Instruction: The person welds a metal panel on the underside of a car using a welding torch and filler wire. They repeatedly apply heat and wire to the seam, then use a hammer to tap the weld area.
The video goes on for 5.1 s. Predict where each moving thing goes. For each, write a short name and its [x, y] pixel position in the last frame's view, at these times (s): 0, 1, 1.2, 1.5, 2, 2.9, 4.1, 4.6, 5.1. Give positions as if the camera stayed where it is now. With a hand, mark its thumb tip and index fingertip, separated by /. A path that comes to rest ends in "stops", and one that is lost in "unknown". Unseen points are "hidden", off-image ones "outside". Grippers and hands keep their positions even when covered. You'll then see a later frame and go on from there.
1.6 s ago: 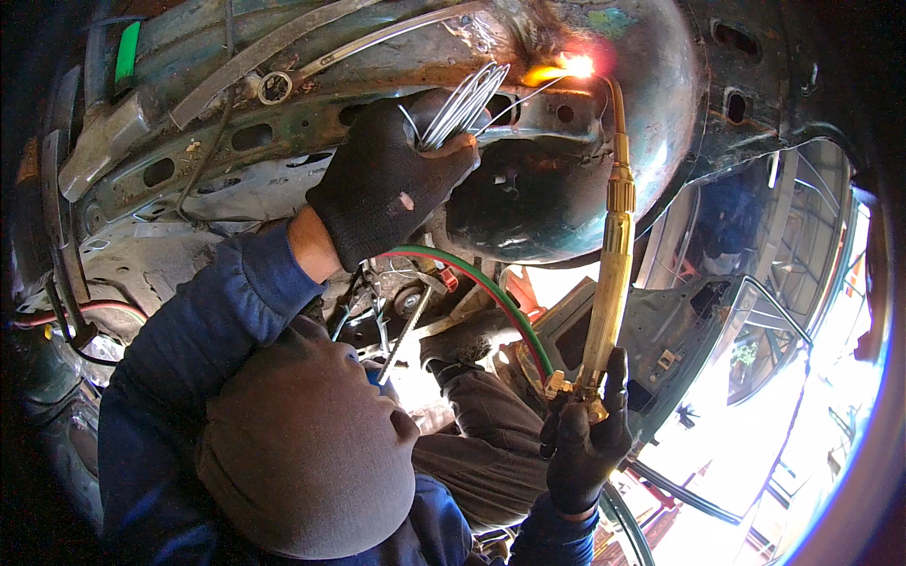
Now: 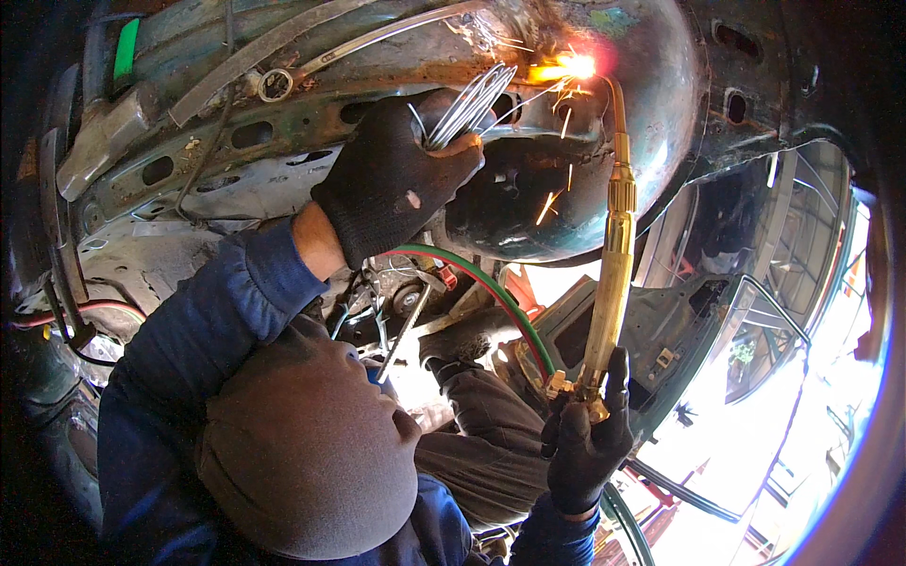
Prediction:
right hand: [565, 416]/[610, 352] [568, 408]/[609, 351] [579, 400]/[616, 347] [578, 395]/[619, 345] [570, 400]/[611, 347] [564, 409]/[604, 348] stops

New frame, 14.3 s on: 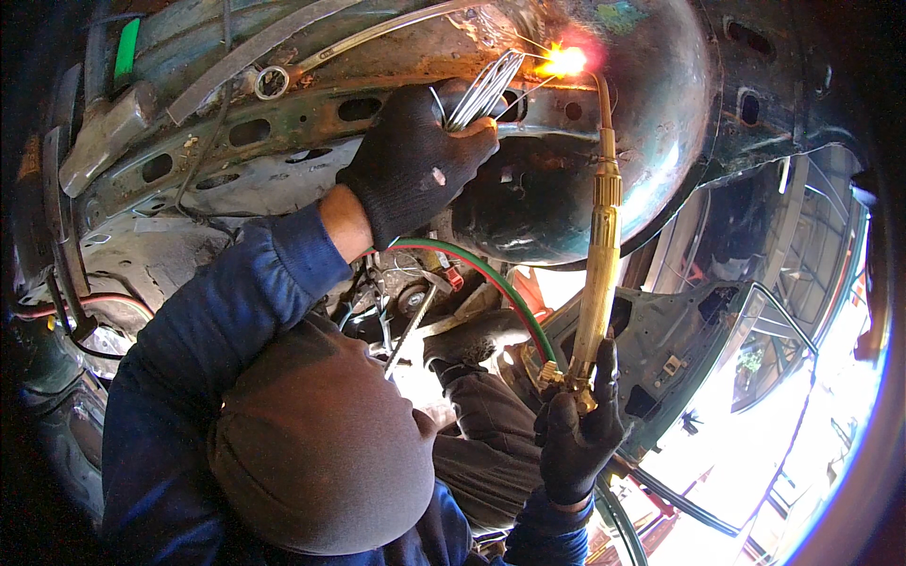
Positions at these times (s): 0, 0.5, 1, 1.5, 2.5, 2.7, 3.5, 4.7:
brass welding torch: [603, 246] [604, 246] [604, 244] [603, 245] [602, 244] [601, 243] [601, 245] [568, 243]
coil of filler wire: [484, 92] [485, 91] [487, 92] [489, 91] [492, 88] [493, 88] [497, 89] [306, 151]
left hand: [494, 138]/[484, 128] [492, 136]/[483, 126] [496, 135]/[483, 131] [499, 134]/[486, 126] [502, 129]/[491, 127] [502, 128]/[491, 127] [505, 128]/[494, 122] [339, 160]/[349, 156]
right hand: [551, 398]/[599, 345] [552, 399]/[597, 347] [549, 397]/[596, 347] [550, 395]/[596, 345] [547, 394]/[594, 343] [551, 394]/[597, 341] [550, 393]/[595, 342] [530, 461]/[574, 381]

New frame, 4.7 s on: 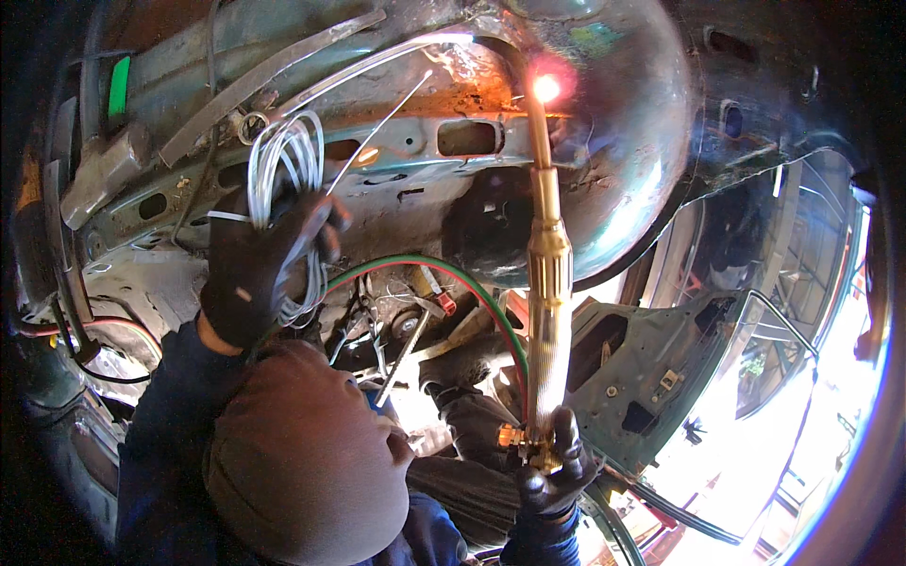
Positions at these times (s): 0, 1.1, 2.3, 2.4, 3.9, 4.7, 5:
brass welding torch: [549, 269] [295, 379] [92, 389] [88, 392] [153, 471] [82, 434] [109, 434]
coil of filler wire: [287, 191] hidden hidden hidden [67, 452] hidden hidden
small hammer: hidden hidden hidden hidden [619, 290] [559, 81] [607, 105]
left hand: [318, 199]/[329, 193] [49, 337]/[33, 263] unknown
right hand: [516, 483]/[559, 405] [402, 553]/[481, 536] [460, 349]/[461, 347] [450, 351]/[452, 347] [672, 365]/[668, 342] [625, 98]/[610, 88] [666, 129]/[659, 120]

